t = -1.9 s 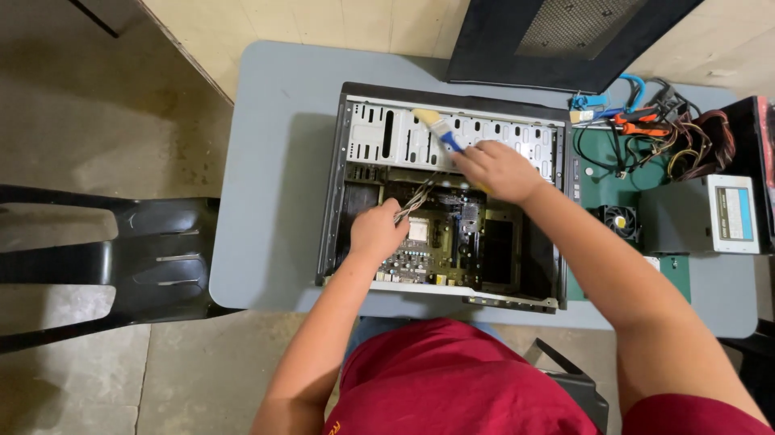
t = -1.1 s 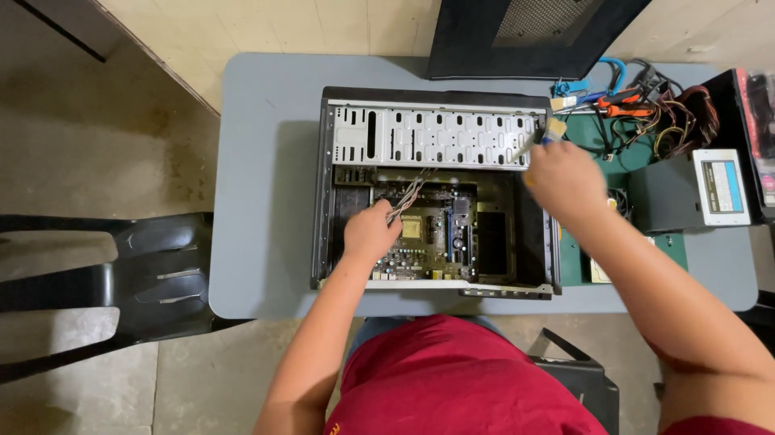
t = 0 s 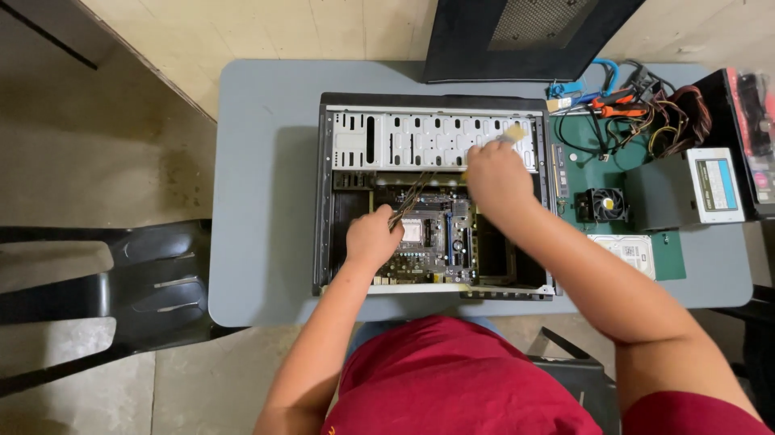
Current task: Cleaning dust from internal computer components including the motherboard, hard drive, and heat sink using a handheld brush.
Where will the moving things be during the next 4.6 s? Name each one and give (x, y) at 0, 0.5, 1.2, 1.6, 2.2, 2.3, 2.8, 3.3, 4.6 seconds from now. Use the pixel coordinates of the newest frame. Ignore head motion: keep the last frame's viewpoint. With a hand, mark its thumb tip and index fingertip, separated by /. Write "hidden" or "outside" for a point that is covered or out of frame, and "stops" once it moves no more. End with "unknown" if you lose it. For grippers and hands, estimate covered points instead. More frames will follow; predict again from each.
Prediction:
paintbrush with blue and yellow handle: (494, 149) (399, 143) (434, 179) (420, 177) (386, 208) (389, 204) (507, 194) (399, 198) (494, 201)
bundle of thin case wires: (406, 204) (396, 214) (379, 166) (372, 154) stops
left hand: (401, 226)/(391, 224) (400, 220)/(391, 220) (373, 169)/(367, 172) (371, 155)/(364, 153) (371, 159)/(357, 153) stops
right hand: (482, 167)/(485, 161) (395, 171)/(392, 170) (436, 187)/(432, 179) (420, 193)/(414, 181) (386, 224)/(391, 217) (393, 221)/(390, 210) (510, 187)/(511, 185) (405, 213)/(404, 204) (490, 211)/(495, 209)

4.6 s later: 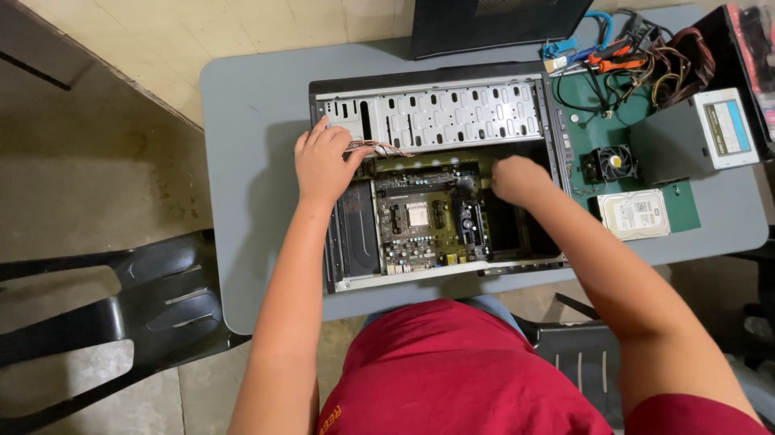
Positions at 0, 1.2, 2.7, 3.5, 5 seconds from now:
paintbrush with blue and yellow handle: (498, 176) (408, 176) (369, 219) (420, 169) (503, 210)
right hand: (494, 187)/(500, 184) (404, 188)/(405, 177) (367, 233)/(367, 233) (417, 178)/(410, 169) (509, 205)/(502, 209)

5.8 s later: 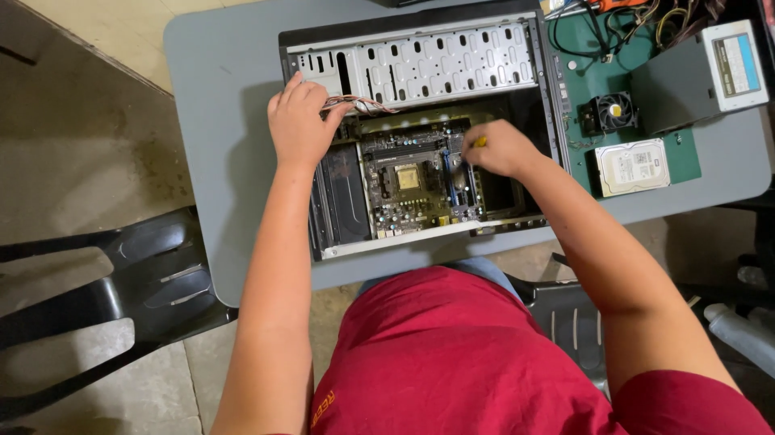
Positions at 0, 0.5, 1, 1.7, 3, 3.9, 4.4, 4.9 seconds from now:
paintbrush with blue and yellow handle: (467, 158) (471, 148) (463, 126) (526, 132) (656, 115) (645, 109) (640, 110) (639, 118)
bundle of thin case wires: (349, 101) (348, 103) (347, 103) (352, 117) (377, 151) (378, 156) (386, 138) (388, 133)
left hand: (348, 104)/(326, 108) (348, 106)/(325, 110) (350, 106)/(327, 103) (343, 116)/(329, 114) (377, 162)/(351, 152) (378, 153)/(379, 168) (373, 134)/(384, 135) (376, 133)/(382, 127)
right hand: (469, 154)/(464, 158) (476, 149)/(471, 147) (466, 140)/(463, 134) (538, 142)/(540, 130) (705, 129)/(684, 123) (691, 122)/(675, 116) (686, 122)/(668, 115) (679, 132)/(665, 125)

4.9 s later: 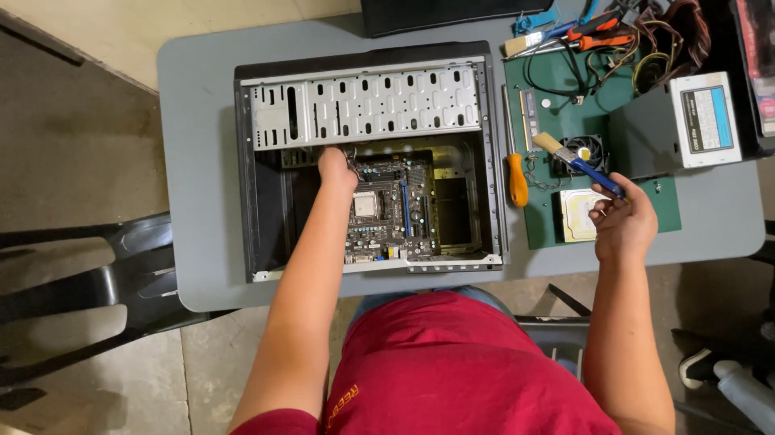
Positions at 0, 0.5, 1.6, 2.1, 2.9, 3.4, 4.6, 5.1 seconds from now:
paintbrush with blue and yellow handle: (586, 168) (586, 182) (675, 220) (692, 248) (679, 204) (638, 205) (694, 224) (695, 263)
left hand: (337, 158)/(343, 152) (320, 128)/(323, 123) (294, 138)/(307, 133) (365, 176)/(356, 165) (590, 169)/(577, 148) (587, 240)/(571, 182) (597, 237)/(581, 179) (599, 202)/(564, 207)
right hand: (623, 187)/(612, 178) (623, 198)/(612, 191) (724, 242)/(707, 230) (707, 259)/(704, 261) (688, 206)/(682, 200) (647, 211)/(639, 202) (708, 230)/(701, 223) (706, 275)/(700, 268)

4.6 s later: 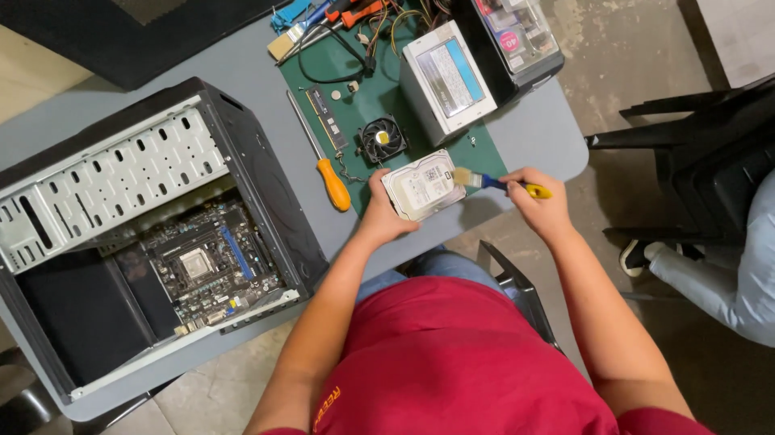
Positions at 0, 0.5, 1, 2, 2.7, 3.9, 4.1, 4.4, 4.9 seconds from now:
paintbrush with blue and yellow handle: (496, 184) (497, 228) (524, 212) (460, 254) (446, 146) (446, 127) (469, 103) (485, 97) (427, 207)
hard drive with white label: (424, 186) (425, 184) (406, 191) (405, 192) (401, 203) (395, 190) (395, 189) (399, 189) (375, 178)
left hand: (419, 225)/(388, 170) (418, 184)/(402, 192) (392, 193)/(391, 201) (387, 196)/(392, 204) (392, 211)/(383, 210) (395, 211)/(380, 194) (391, 215)/(377, 198) (392, 216)/(377, 201) (366, 189)/(364, 195)
right hand: (509, 185)/(501, 181) (509, 237)/(503, 232) (524, 234)/(527, 222) (466, 268)/(469, 269) (454, 140)/(447, 138) (455, 97)/(444, 98) (481, 77)/(468, 74) (497, 77)/(483, 78) (428, 228)/(436, 227)

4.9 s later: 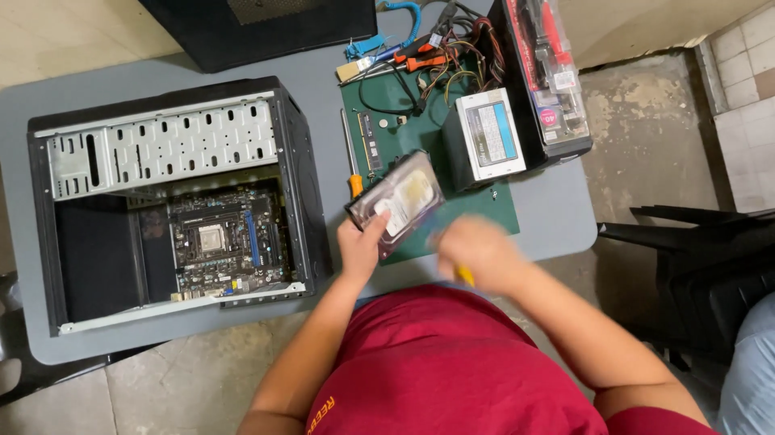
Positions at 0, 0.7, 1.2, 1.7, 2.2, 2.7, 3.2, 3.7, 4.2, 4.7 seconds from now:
paintbrush with blue and yellow handle: (441, 239) (437, 248) (485, 187) (441, 252) (569, 153) (523, 183) (525, 158) (552, 110) (475, 147) (544, 125)
hard drive with white label: (396, 204) (383, 191) (387, 194) (393, 191) (396, 193) (393, 217) (392, 213) (408, 223) (422, 205) (425, 204)
left hand: (389, 210)/(385, 215) (377, 194)/(367, 192) (366, 199)/(372, 208) (369, 199)/(373, 209) (371, 203)/(385, 198) (374, 215)/(400, 209) (369, 216)/(397, 209) (387, 227)/(389, 215) (412, 228)/(400, 215) (413, 229)/(402, 212)
right hand: (437, 258)/(445, 259) (451, 263)/(457, 267) (492, 214)/(489, 203) (458, 266)/(448, 264) (593, 156)/(584, 150) (557, 176)/(548, 181) (548, 163)/(535, 165) (567, 78)/(560, 98) (470, 112)/(472, 121) (547, 105)/(551, 113)

